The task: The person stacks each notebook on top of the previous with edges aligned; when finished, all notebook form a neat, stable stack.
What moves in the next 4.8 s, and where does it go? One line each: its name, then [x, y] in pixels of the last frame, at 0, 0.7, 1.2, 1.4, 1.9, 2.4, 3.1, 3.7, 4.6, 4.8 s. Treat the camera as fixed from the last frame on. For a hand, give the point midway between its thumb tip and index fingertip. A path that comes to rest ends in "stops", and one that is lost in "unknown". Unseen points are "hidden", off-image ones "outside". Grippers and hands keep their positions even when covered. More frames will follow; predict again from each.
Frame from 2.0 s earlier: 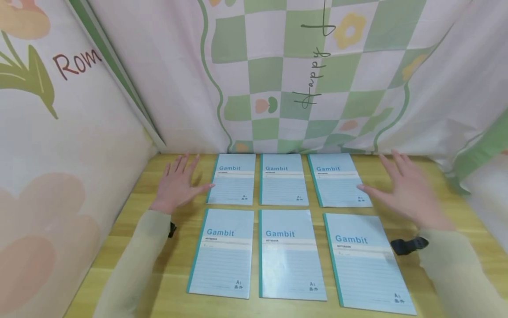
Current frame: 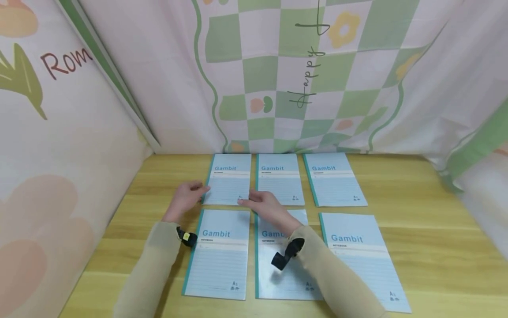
light blue Gambit notebook: [229, 178] [228, 177] [230, 174] [232, 174] [235, 174] [240, 177] [250, 177] [258, 176] [278, 181] [281, 183]
left hand: [216, 185] [219, 185] [220, 184] [223, 186] [226, 187] [231, 188] [237, 189] [245, 193] [264, 196] [267, 197]
right hand: [256, 195] [259, 193] [262, 194] [264, 193] [268, 194] [275, 194] [285, 192] [294, 193] [313, 198] [315, 198]

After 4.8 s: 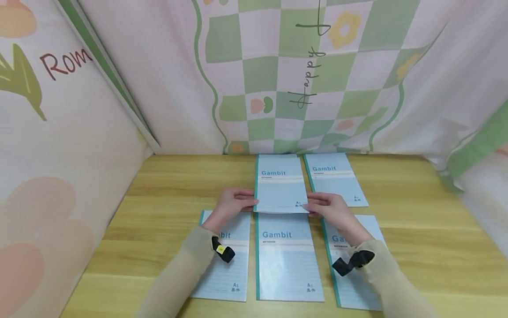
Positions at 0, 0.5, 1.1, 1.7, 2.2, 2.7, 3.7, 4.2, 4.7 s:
left hand: [267, 197] [268, 190] [268, 191] [268, 192] [268, 192] [268, 192] [279, 181] [303, 193] [320, 205]
right hand: [316, 198] [316, 192] [314, 191] [313, 192] [313, 194] [313, 195] [340, 176] [362, 177] [372, 186]

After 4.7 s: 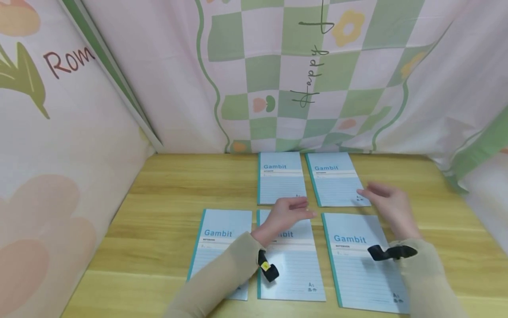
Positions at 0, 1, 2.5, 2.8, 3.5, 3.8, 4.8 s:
left hand: [322, 205] [337, 203] [338, 199] [335, 198] [335, 198] [333, 197] [328, 197]

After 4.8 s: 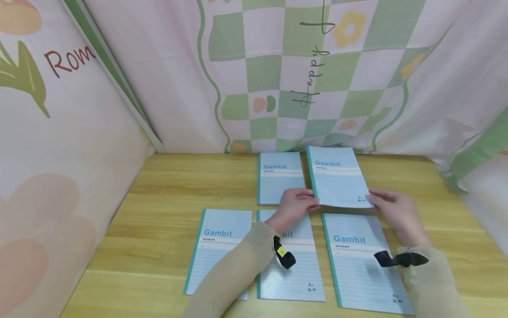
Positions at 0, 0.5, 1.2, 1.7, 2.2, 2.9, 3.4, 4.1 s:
light blue Gambit notebook: [337, 176] [333, 175] [323, 177] [312, 178] [304, 180] [289, 178] [285, 174] [283, 175]
left hand: [328, 197] [323, 198] [310, 198] [299, 201] [289, 203] [276, 202] [272, 196] [270, 194]
right hand: [378, 191] [373, 190] [360, 192] [350, 193] [341, 195] [327, 193] [321, 189] [317, 188]

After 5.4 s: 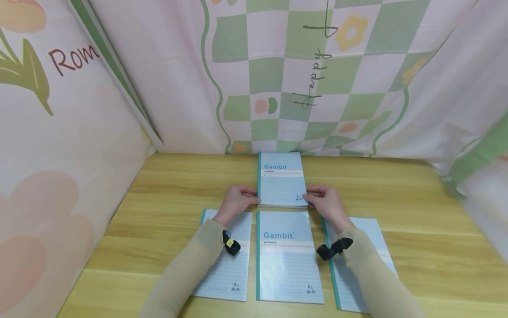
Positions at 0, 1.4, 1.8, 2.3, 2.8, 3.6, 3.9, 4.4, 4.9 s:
light blue Gambit notebook: [227, 260] [227, 260] [227, 260] [227, 260] [227, 260] [227, 260] [227, 260] [223, 253] [223, 250]
left hand: [270, 196] [268, 192] [260, 183] [243, 188] [225, 202] [207, 220] [207, 224] stops
right hand: [316, 192] [317, 187] [318, 182] [312, 189] [300, 207] [265, 238] [261, 243] stops

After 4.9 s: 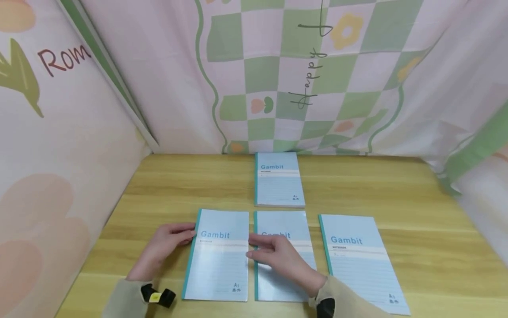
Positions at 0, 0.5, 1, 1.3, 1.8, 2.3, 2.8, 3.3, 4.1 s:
light blue Gambit notebook: [219, 253] [219, 253] [218, 250] [218, 247] [219, 242] [221, 240] [227, 236] [238, 228] [251, 217]
left hand: [206, 229] [207, 229] [209, 228] [208, 225] [208, 221] [209, 219] [213, 216] [222, 216] [233, 223]
right hand: [259, 243] [259, 242] [259, 241] [259, 241] [261, 239] [259, 243] [264, 236] [274, 226] [286, 216]

